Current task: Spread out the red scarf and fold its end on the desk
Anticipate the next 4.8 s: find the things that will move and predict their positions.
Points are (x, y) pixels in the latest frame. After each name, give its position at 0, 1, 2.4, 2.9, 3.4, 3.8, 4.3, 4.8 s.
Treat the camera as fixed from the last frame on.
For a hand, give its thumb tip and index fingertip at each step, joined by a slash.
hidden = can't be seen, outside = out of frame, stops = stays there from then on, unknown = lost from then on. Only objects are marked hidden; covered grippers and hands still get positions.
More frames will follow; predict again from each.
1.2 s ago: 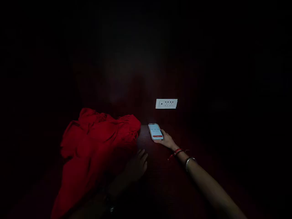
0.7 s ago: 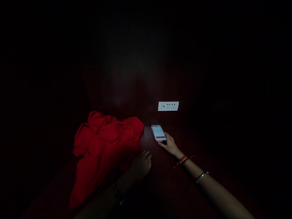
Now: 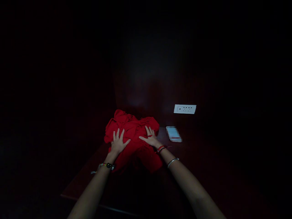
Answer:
red fringed scarf: (135, 139) (133, 138) (156, 126) (147, 146) (155, 132) (151, 148) (146, 138) (140, 149)
left hand: (130, 140)/(124, 130) (121, 135)/(121, 128) (119, 138)/(125, 131) (131, 138)/(131, 129) (127, 137)/(124, 127) (137, 148)/(140, 139) (124, 138)/(127, 134) (108, 135)/(113, 131)
right hand: (140, 139)/(146, 128) (146, 111)/(146, 114) (241, 80)/(239, 78) (152, 150)/(152, 135) (205, 96)/(200, 89) (178, 148)/(172, 137) (164, 121)/(162, 114) (154, 142)/(153, 139)

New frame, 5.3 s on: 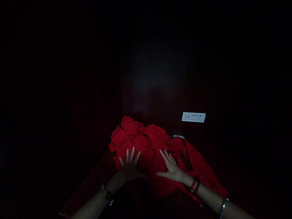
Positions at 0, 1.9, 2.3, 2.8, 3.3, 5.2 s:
red fringed scarf: (151, 155) (161, 144) (156, 142) (170, 148) (175, 160) (147, 150)
left hand: (146, 181)/(141, 153) (124, 154)/(126, 143) (167, 162)/(171, 157) (178, 169)/(183, 158) (170, 166)/(171, 170) unknown
right hand: (157, 176)/(161, 151) (251, 131)/(242, 131) (191, 164)/(189, 156) (196, 180)/(194, 175) (201, 173)/(194, 167) (236, 139)/(230, 139)

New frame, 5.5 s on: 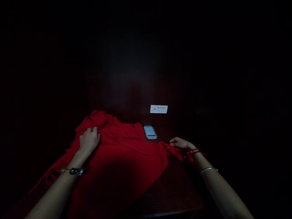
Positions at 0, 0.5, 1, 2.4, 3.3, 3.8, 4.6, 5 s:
red fringed scarf: (121, 164) (121, 155) (121, 150) (126, 151) (126, 157) stops
left hand: (102, 133)/(100, 132) (136, 166)/(140, 153) (135, 163)/(141, 162) (176, 154)/(174, 147) (152, 160)/(151, 151) (150, 162)/(144, 148) (144, 156)/(144, 147) (145, 156)/(143, 147)
right hand: (170, 145)/(171, 147) (169, 139)/(168, 139) (165, 143)/(163, 137) (183, 163)/(180, 156) (155, 143)/(157, 136) (157, 148)/(157, 142) (172, 151)/(171, 145) (151, 147)/(149, 140)

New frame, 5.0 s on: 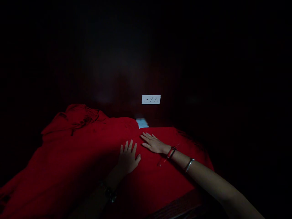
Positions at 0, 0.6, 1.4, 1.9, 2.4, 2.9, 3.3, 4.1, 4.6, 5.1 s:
red fringed scarf: (116, 158) (118, 158) (119, 157) (119, 156) (122, 157) (124, 163) (117, 162) (136, 152) (128, 160) (149, 150)
left hand: (138, 155)/(136, 144) (139, 157)/(138, 147) (140, 158)/(138, 148) (139, 158)/(138, 148) (139, 157)/(138, 147) (104, 139)/(104, 130) (93, 140)/(97, 133) (117, 132)/(115, 134) (122, 139)/(118, 141) (115, 128)/(115, 129)
right hand: (144, 144)/(142, 135) (168, 135)/(168, 130) (172, 128)/(171, 128) (175, 122)/(174, 121) (158, 139)/(156, 134) (133, 135)/(130, 130) (120, 133)/(118, 132) (174, 113)/(174, 111) (147, 118)/(149, 123) unknown

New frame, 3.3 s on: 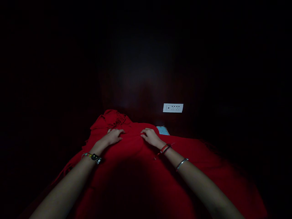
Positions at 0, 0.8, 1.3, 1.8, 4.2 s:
red fringed scarf: (139, 161) (157, 155) (151, 158) (171, 152) (172, 143)
left hand: (122, 138)/(125, 133) (142, 133)/(140, 135) (146, 140)/(143, 141) (143, 129)/(142, 130) (137, 120)/(139, 122)
right hand: (143, 135)/(141, 134) (200, 122)/(200, 120) (170, 124)/(172, 128) unknown

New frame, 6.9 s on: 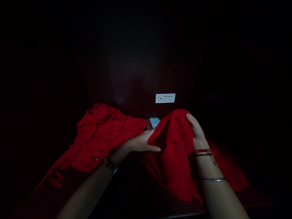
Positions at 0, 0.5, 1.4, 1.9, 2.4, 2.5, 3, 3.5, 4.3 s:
red fringed scarf: (172, 152) (135, 145) (130, 143) (140, 146) (139, 144) (140, 153) (139, 153) (140, 154) (145, 158)
left hand: (157, 142)/(159, 135) (82, 104)/(92, 107) (117, 115)/(119, 115) (136, 128)/(138, 124) (97, 110)/(97, 111) (102, 116)/(100, 115) (130, 114)/(131, 115) (136, 127)/(136, 118) (132, 131)/(135, 120)
right hand: (185, 114)/(181, 112) (162, 133)/(161, 129) (150, 125)/(152, 122) (144, 135)/(148, 129) (160, 131)/(162, 130) (158, 130)/(162, 130) (154, 130)/(154, 129) (150, 133)/(151, 129) (157, 130)/(155, 128)

